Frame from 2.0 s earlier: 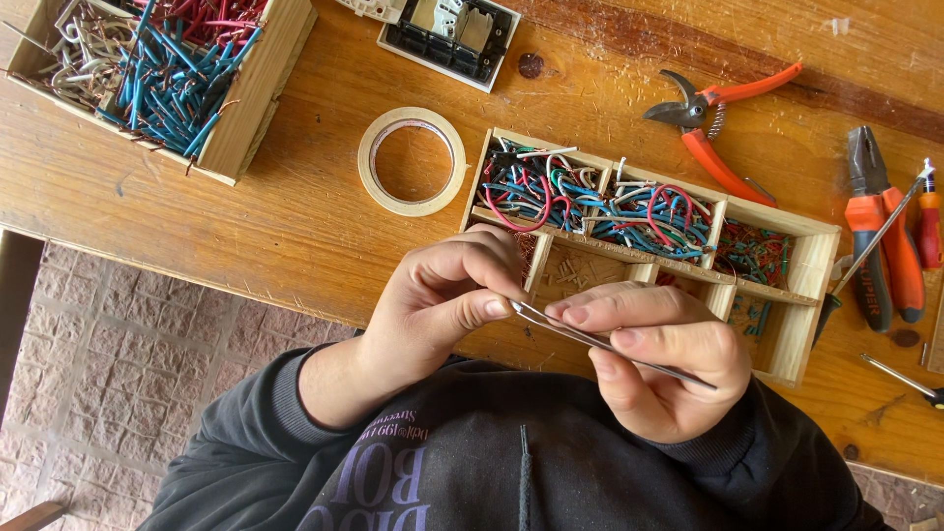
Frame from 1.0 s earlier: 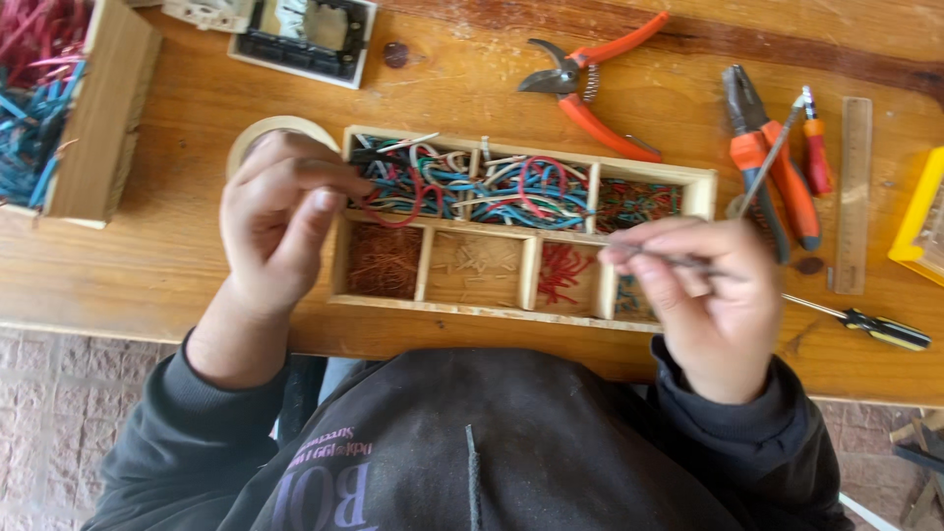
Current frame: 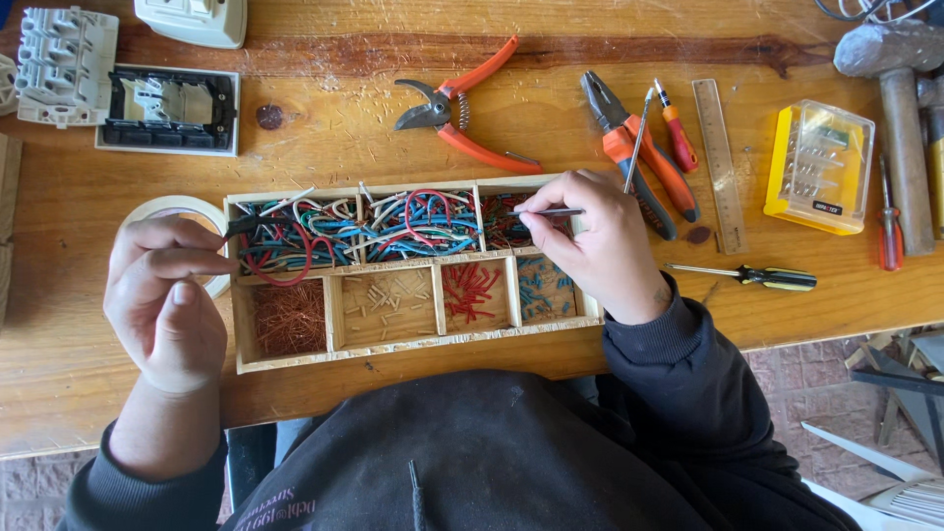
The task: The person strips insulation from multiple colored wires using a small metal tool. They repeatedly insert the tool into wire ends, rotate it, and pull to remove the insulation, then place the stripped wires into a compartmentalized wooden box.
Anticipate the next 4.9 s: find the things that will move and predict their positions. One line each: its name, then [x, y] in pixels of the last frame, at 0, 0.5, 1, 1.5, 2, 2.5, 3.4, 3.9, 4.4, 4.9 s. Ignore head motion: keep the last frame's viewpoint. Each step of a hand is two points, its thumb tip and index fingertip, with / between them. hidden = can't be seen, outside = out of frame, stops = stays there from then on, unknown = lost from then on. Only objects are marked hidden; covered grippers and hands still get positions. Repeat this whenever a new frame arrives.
metal tweezers: [550, 212] [548, 218] [547, 213] [540, 214] [548, 212] [544, 218] [538, 209] [571, 180] [583, 176] [339, 280]
small copper wire bit: hidden hidden hidden hidden hidden hidden hidden [509, 208] [520, 215] [290, 329]
left hand: [177, 291]/[225, 264] [201, 273]/[245, 261] [205, 277]/[249, 268] [204, 280]/[249, 267] [205, 280]/[253, 272] [211, 275]/[257, 268] [213, 274]/[258, 267] [215, 275]/[258, 268] [212, 273]/[256, 261] [174, 255]/[216, 232]
right hand: [527, 211]/[533, 215] [519, 221]/[529, 221] [522, 214]/[540, 217] [515, 214]/[528, 215] [529, 211]/[534, 203] [521, 226]/[524, 225] [515, 206]/[523, 207] [548, 186]/[560, 184] [574, 173]/[592, 169] [323, 289]/[342, 290]

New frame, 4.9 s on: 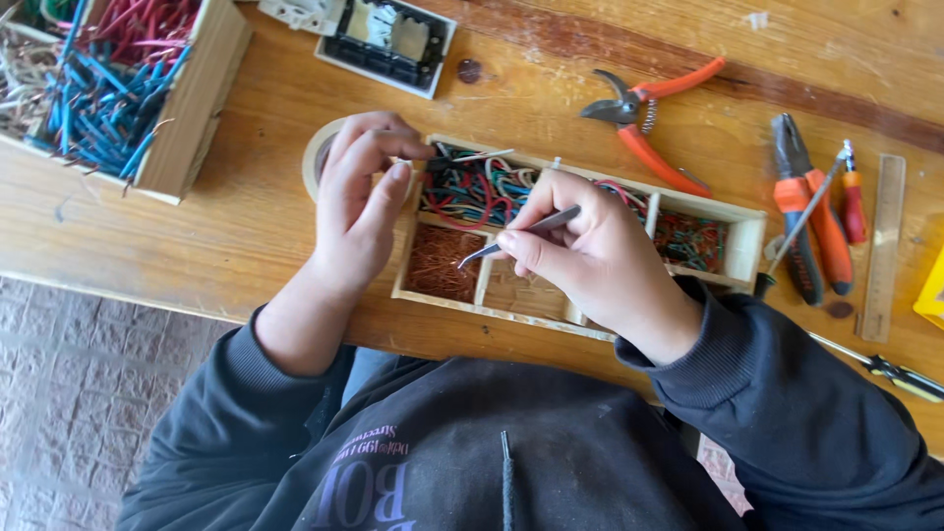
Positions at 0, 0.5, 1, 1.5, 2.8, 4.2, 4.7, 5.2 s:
metal tweezers: [521, 235] [505, 238] [684, 231] [769, 240] [724, 236] [842, 267] [752, 319] [774, 254]
short blue wire piece: hidden hidden hidden hidden hidden [811, 265] [681, 329] [681, 329]
left hand: [402, 163]/[423, 155] [409, 160]/[429, 158] [407, 165]/[429, 145] [407, 179]/[424, 148] [390, 166]/[398, 145] [399, 160]/[410, 148] stops
right hand: [502, 238]/[520, 245] [488, 241]/[502, 244] [645, 242]/[640, 226] [772, 239]/[763, 222] [706, 234]/[717, 232] [879, 270]/[883, 273] [744, 317]/[765, 314] [754, 258]/[830, 238]

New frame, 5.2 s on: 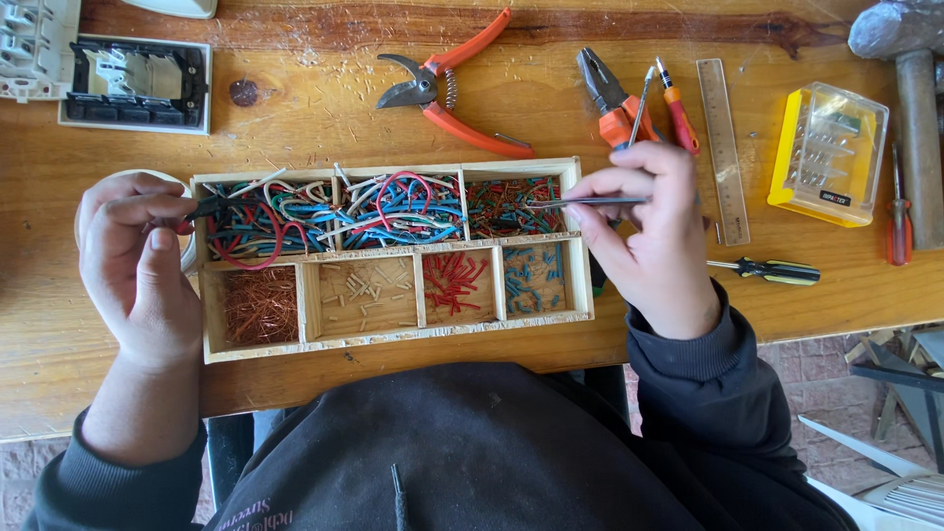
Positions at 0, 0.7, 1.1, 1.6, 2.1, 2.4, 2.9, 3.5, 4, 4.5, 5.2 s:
metal tweezers: [587, 201] [559, 198] [564, 194] [566, 197] [562, 195] [567, 184] [555, 190] [549, 191] [545, 190] [569, 278] [429, 281]
short blue wire piece: hidden hidden hidden [520, 195] hidden hidden hidden hidden [509, 190] [512, 263] [407, 297]
left hand: [155, 228]/[190, 208] [158, 225]/[192, 207] [159, 223]/[190, 207] [159, 223]/[191, 208] [164, 224]/[194, 208] [163, 223]/[193, 209] [162, 222]/[194, 207] [165, 221]/[194, 207] [163, 222]/[191, 208] [149, 253]/[170, 225] [181, 288]/[222, 264]
right hand: [575, 209]/[625, 172] [554, 205]/[554, 183] [556, 202]/[558, 185] [574, 194]/[578, 181] [554, 204]/[554, 188] [561, 186]/[564, 178] [549, 190]/[550, 182] [544, 192]/[544, 187] [551, 189]/[552, 182] [604, 274]/[601, 269] [446, 281]/[462, 271]

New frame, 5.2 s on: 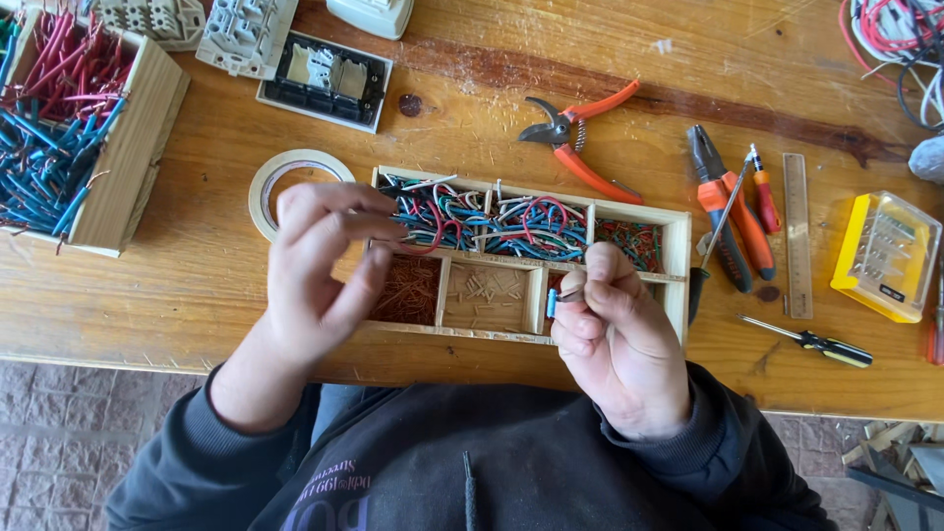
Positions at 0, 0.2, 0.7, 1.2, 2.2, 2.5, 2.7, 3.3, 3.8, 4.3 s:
metal tweezers: [575, 292] [570, 295] [493, 283] [504, 281] [476, 310] [474, 309] [473, 310] [476, 314] [485, 302] [468, 319]
short blue wire piece: [552, 302] [545, 297] [427, 276] hidden hidden hidden hidden hidden hidden hidden
left hand: [390, 256]/[412, 243] [357, 224]/[374, 213] [441, 291]/[423, 273] [422, 264]/[415, 260] [413, 278]/[399, 288] [405, 274]/[401, 286] [405, 275]/[403, 288] [406, 271]/[406, 287] [411, 272]/[406, 286] [416, 277]/[408, 284]
right hand: [595, 295]/[605, 289] [582, 296]/[592, 297] [509, 294]/[539, 296] [486, 281]/[503, 274] [469, 310]/[494, 288] [468, 307]/[485, 288] [468, 308]/[485, 289] [465, 307]/[483, 299] [462, 304]/[474, 302] [457, 311]/[452, 303]

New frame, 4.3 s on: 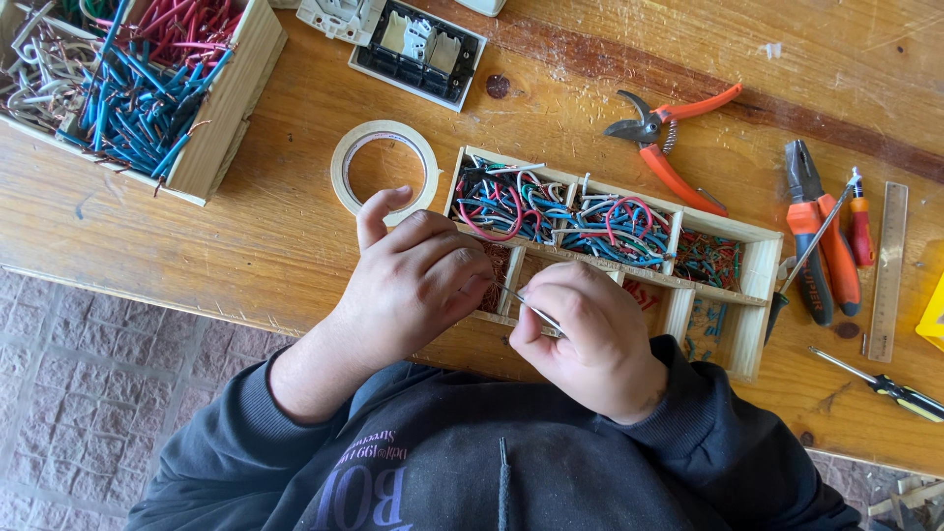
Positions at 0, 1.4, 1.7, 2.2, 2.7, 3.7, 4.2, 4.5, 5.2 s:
metal tweezers: [540, 313] [528, 318] [535, 310] [534, 320] [549, 303] [559, 299] [549, 301] [540, 306] [767, 327]
short blue wire piece: hidden hidden hidden hidden hidden [463, 251] [474, 259] [477, 266] [677, 292]
left hand: [489, 262]/[481, 269] [483, 250]/[479, 256] [486, 250]/[479, 256] [496, 262]/[489, 259] [489, 259]/[482, 257] [458, 236]/[466, 246] [461, 242]/[473, 250] [469, 251]/[477, 254] [450, 240]/[457, 232]
right hand: [528, 303]/[528, 294] [518, 288]/[494, 286] [528, 287]/[495, 276] [524, 298]/[498, 302] [530, 289]/[509, 291] [538, 293]/[546, 280] [523, 299]/[541, 294] [517, 299]/[529, 297] [732, 327]/[757, 335]

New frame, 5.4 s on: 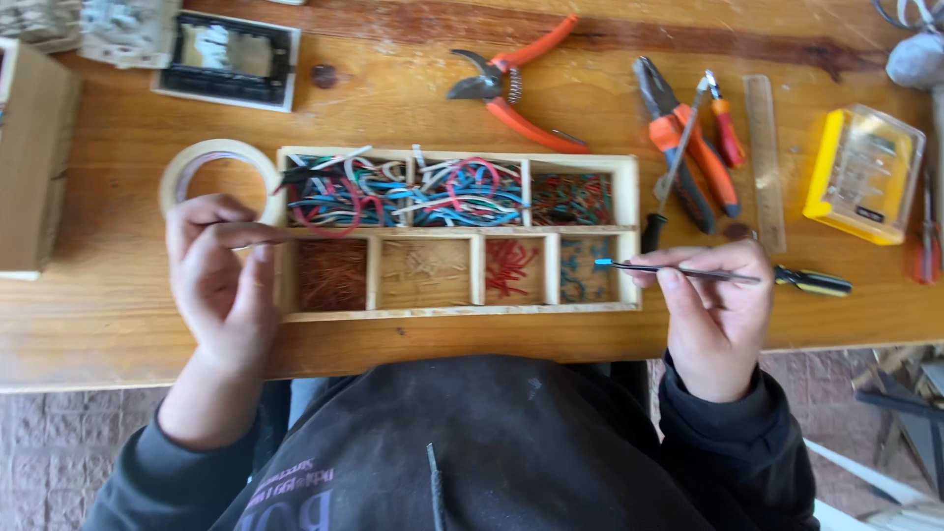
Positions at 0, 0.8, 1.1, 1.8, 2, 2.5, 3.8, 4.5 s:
metal tweezers: [684, 271] [641, 203] [609, 197] [601, 202] [600, 203] [651, 230] [631, 188] [620, 168]
left hand: [266, 246]/[284, 236] [243, 248]/[275, 239] [248, 246]/[281, 236] stops
right hand: [670, 270]/[697, 271] [624, 200]/[624, 195] [594, 194]/[601, 191] [594, 203]/[595, 199] [589, 205]/[590, 201] [635, 225]/[653, 227] [624, 186]/[634, 186] [595, 182]/[619, 175]

